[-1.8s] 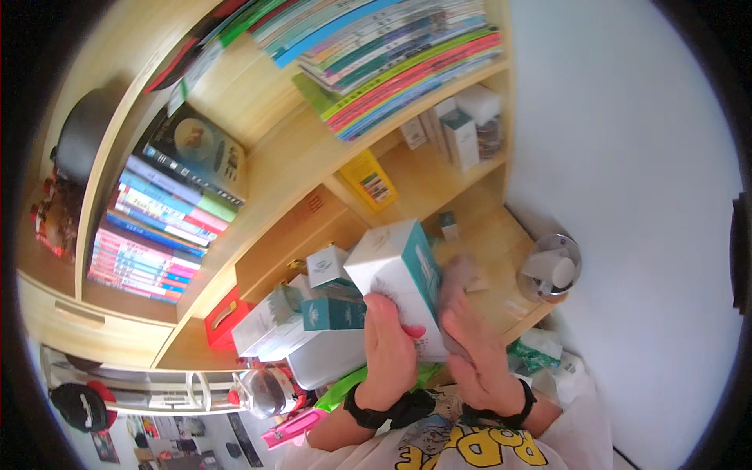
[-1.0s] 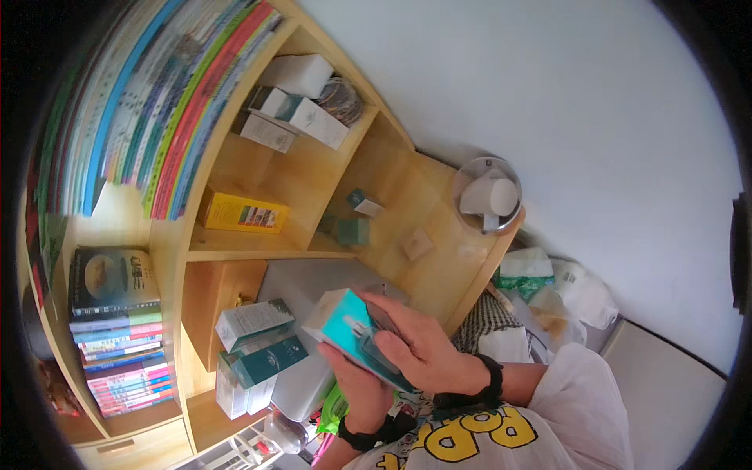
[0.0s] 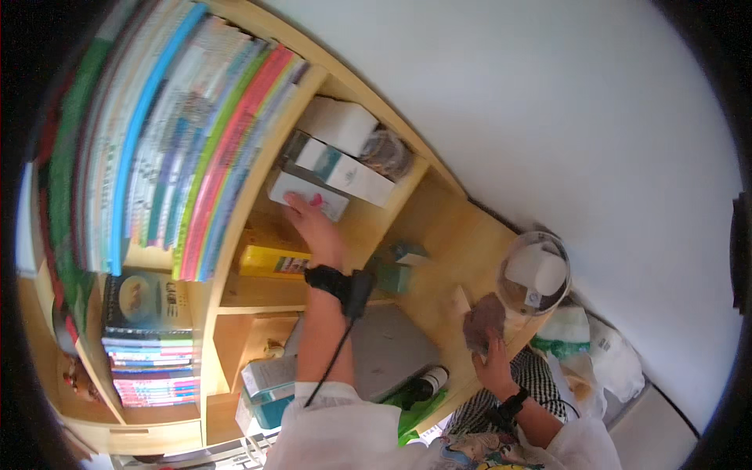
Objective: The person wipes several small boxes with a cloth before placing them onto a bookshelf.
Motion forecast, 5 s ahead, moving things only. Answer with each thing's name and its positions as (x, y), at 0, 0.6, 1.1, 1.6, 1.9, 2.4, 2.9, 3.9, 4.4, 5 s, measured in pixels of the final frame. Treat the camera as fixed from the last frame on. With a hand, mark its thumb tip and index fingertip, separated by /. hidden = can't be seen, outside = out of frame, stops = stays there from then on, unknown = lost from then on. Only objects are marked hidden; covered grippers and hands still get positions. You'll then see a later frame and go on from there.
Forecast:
small dark teal and white box: (410, 254) (410, 254) (402, 264) (410, 325) stops
mint green box: (394, 278) (394, 278) (394, 278) (394, 278) (390, 277) (409, 299) stops
left hand: (288, 195)/(292, 194) (342, 222)/(330, 213) (395, 412)/(400, 395) (364, 427)/(368, 415) (356, 425)/(362, 416) (354, 419)/(357, 409) (360, 421)/(366, 414) (355, 414)/(361, 408) (355, 411)/(361, 404) (361, 404)/(367, 395)
right hand: (476, 351)/(490, 325) (424, 305)/(434, 275) (412, 273)/(408, 255) (419, 312)/(406, 292) (404, 287)/(396, 260) (373, 257)/(368, 235) (370, 264)/(362, 246) (358, 258)/(348, 237) (382, 276)/(369, 254) (417, 302)/(410, 250)

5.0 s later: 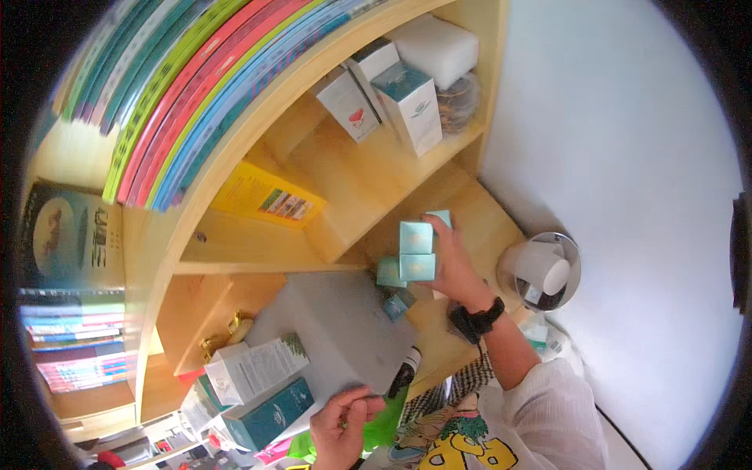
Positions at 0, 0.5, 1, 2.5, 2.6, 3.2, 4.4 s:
bunch of three mint green boxes: (421, 246) (452, 357) (431, 343) (422, 324) stops
tall mint green carton: hidden hidden hidden (540, 327) (540, 327) (533, 328) outside
left hand: (360, 403)/(364, 390) (368, 402)/(370, 389) (374, 411)/(377, 399) (421, 436)/(426, 424) (423, 438)/(427, 425) (420, 461)/(423, 445) (486, 461)/(503, 422)
right hand: (416, 278)/(426, 218) (461, 390)/(463, 337) (449, 360)/(425, 323) (541, 350)/(543, 351) (549, 349)/(558, 348) (529, 337)/(544, 327) outside

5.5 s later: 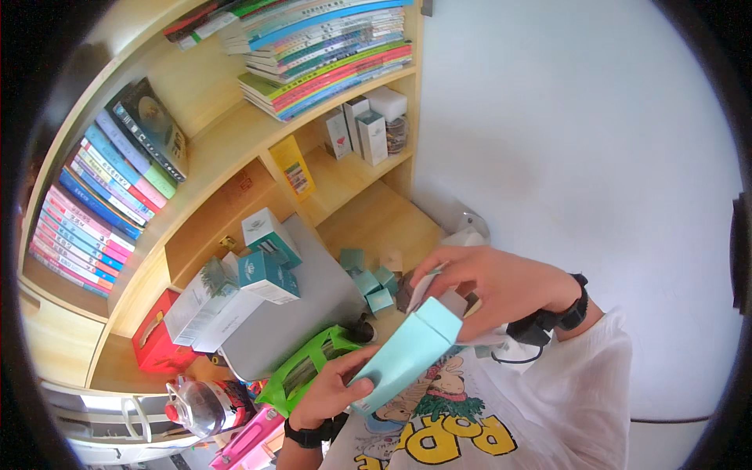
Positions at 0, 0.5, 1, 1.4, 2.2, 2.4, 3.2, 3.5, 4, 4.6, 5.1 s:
tall mint green carton: (405, 356) (364, 348) (364, 349) (368, 356) (372, 320) (327, 320) (219, 347) (214, 352) (206, 350) stops
teal bottle with silver cap: hidden (388, 288) (383, 253) (399, 253) (374, 288) (328, 308) (212, 344) hidden hidden hidden hidden
left hand: (377, 387)/(383, 350) (335, 395)/(353, 358) (350, 404)/(349, 344) (356, 406)/(344, 345) (374, 380)/(341, 326) (343, 367)/(310, 326) (192, 345)/(167, 326) (224, 352)/(188, 348) (210, 357)/(189, 346) (231, 378)/(195, 363) (221, 375)/(201, 357)
right hand: (458, 336)/(433, 311) (411, 290)/(384, 258) (455, 158)/(394, 146) (485, 152)/(413, 115) (359, 347)/(378, 221) (320, 365)/(322, 294) (233, 371)/(221, 314) (237, 371)/(209, 317) (225, 361)/(206, 321) (230, 366)/(215, 345) (223, 364)/(199, 333)

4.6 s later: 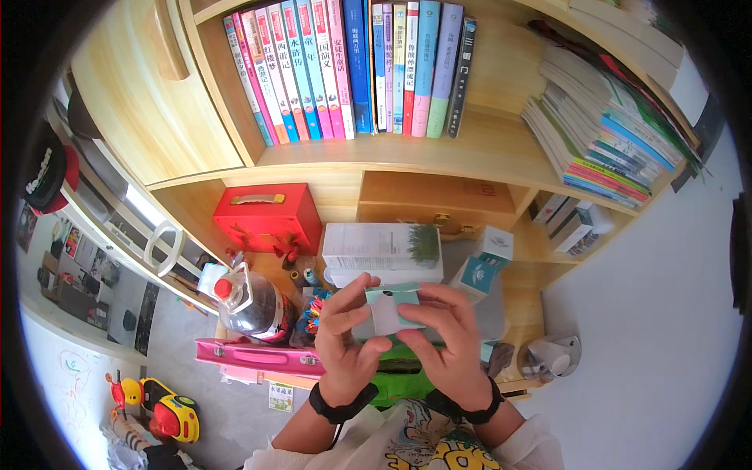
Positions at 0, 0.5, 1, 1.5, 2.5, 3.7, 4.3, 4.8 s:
tall mint green carton: (394, 310) (392, 307) (400, 316) (397, 312) (383, 339) (445, 362) (503, 405) (577, 279)
left hand: (399, 351)/(366, 308) (391, 341)/(374, 307) (406, 348)/(388, 319) (405, 346)/(395, 318) (304, 261)/(361, 261) (445, 313)/(441, 284) (497, 442)/(506, 390) (518, 358)/(499, 324)
right hand: (399, 337)/(405, 311) (403, 334)/(409, 292) (414, 322)/(420, 299) (413, 333)/(415, 308) (397, 422)/(414, 345) (479, 404)/(478, 347) (499, 438)/(519, 397) (566, 303)/(583, 282)

